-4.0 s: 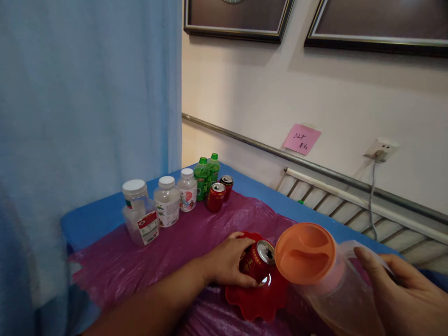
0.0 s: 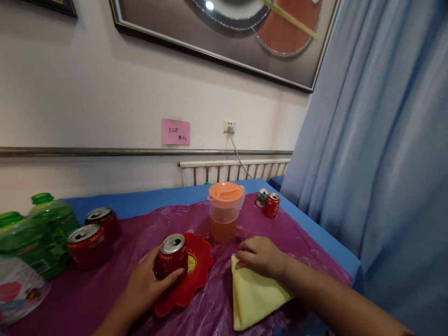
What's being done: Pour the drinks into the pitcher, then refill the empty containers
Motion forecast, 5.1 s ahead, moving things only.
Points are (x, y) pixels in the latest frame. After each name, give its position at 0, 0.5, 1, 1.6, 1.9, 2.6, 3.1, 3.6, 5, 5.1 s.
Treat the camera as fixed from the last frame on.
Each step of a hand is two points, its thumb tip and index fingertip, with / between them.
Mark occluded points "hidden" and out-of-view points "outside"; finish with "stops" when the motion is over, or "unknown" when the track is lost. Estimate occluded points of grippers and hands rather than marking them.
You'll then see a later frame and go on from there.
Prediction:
red drink can: (172, 258) (173, 257) (173, 259) (174, 264) (177, 256) (281, 216) (283, 215) (283, 221) stops
red drink can: (90, 247) (90, 247) (90, 247) (90, 247) (90, 247) (90, 247) (90, 247) (90, 247) (79, 256) (80, 256)
yellow cloth: (259, 290) (264, 282) (261, 291) (258, 282) stops
left hand: (181, 267)/(173, 245) (182, 267)/(174, 244) (180, 268)/(173, 244) (180, 277)/(175, 247) (177, 275)/(172, 245) (170, 259)/(167, 243) (169, 259)/(166, 245) (133, 256)/(127, 247) (100, 249)/(77, 244) (105, 247)/(81, 244)
right hand: (234, 269)/(235, 260) (259, 316)/(243, 303) (248, 319)/(245, 308) (181, 285)/(189, 239) (164, 276)/(175, 242) (277, 211)/(283, 207) (279, 211)/(286, 207) outside/(158, 331) (163, 323)/(160, 319) (170, 311)/(162, 307)

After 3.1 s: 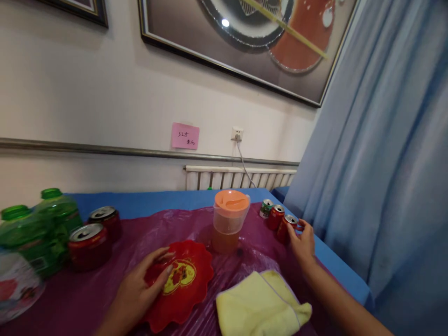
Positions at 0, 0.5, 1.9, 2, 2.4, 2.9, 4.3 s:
clear pitcher with orange lid: (229, 221) (229, 221) (229, 221) (229, 221) (229, 221) (229, 221) (227, 232)
red drink can: (90, 247) (90, 247) (81, 256) (82, 256) (174, 258) (189, 257) (171, 267)
left hand: (171, 267)/(168, 252) (135, 261)/(129, 250) (102, 249)/(81, 242) (107, 248)/(84, 243) (191, 252)/(171, 240) (193, 279)/(191, 242) (174, 284)/(170, 253)
right hand: (285, 225)/(293, 221) outside outside/(158, 335) (168, 327)/(160, 322) (180, 297)/(194, 254) (191, 281)/(204, 242) (244, 197)/(240, 210)

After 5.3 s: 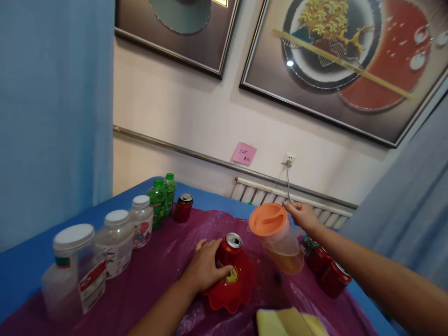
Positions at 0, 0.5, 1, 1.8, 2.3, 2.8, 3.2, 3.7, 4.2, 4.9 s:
right hand: (282, 202)/(296, 216) (274, 203)/(290, 215) (271, 204)/(288, 213) (268, 205)/(286, 212) (269, 204)/(287, 213) (269, 204)/(287, 212) (270, 203)/(288, 213) stops

